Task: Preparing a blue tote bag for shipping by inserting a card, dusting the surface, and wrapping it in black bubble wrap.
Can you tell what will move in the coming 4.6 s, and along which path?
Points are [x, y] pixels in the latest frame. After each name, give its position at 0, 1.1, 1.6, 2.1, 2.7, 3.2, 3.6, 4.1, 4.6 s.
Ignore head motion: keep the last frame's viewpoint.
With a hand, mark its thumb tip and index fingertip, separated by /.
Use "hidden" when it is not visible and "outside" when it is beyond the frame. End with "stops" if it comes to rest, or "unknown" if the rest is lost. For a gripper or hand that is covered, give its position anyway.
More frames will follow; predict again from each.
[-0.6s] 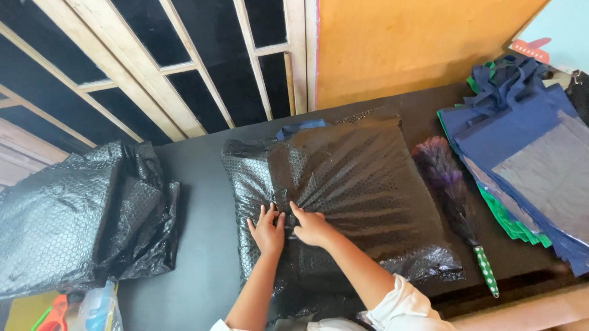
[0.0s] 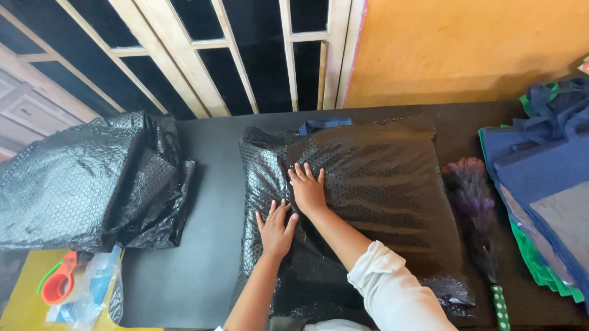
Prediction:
black bubble wrap sheet around a blue tote bag: [350, 216] [343, 222] [340, 227] [340, 235] [348, 216] stops
left hand: [298, 215]/[292, 207] [302, 232]/[302, 212] [287, 278]/[299, 225] [287, 277]/[297, 226] [291, 275]/[288, 224] [296, 245]/[290, 224] [298, 247]/[291, 224] [310, 268]/[293, 239] [309, 266]/[300, 241]
right hand: [291, 183]/[289, 171] [297, 288]/[313, 288] [309, 313]/[312, 313] [283, 310]/[283, 307] [291, 272]/[301, 276] [291, 283]/[294, 275] [296, 234]/[290, 214] [294, 229]/[291, 207] [291, 230]/[288, 206]

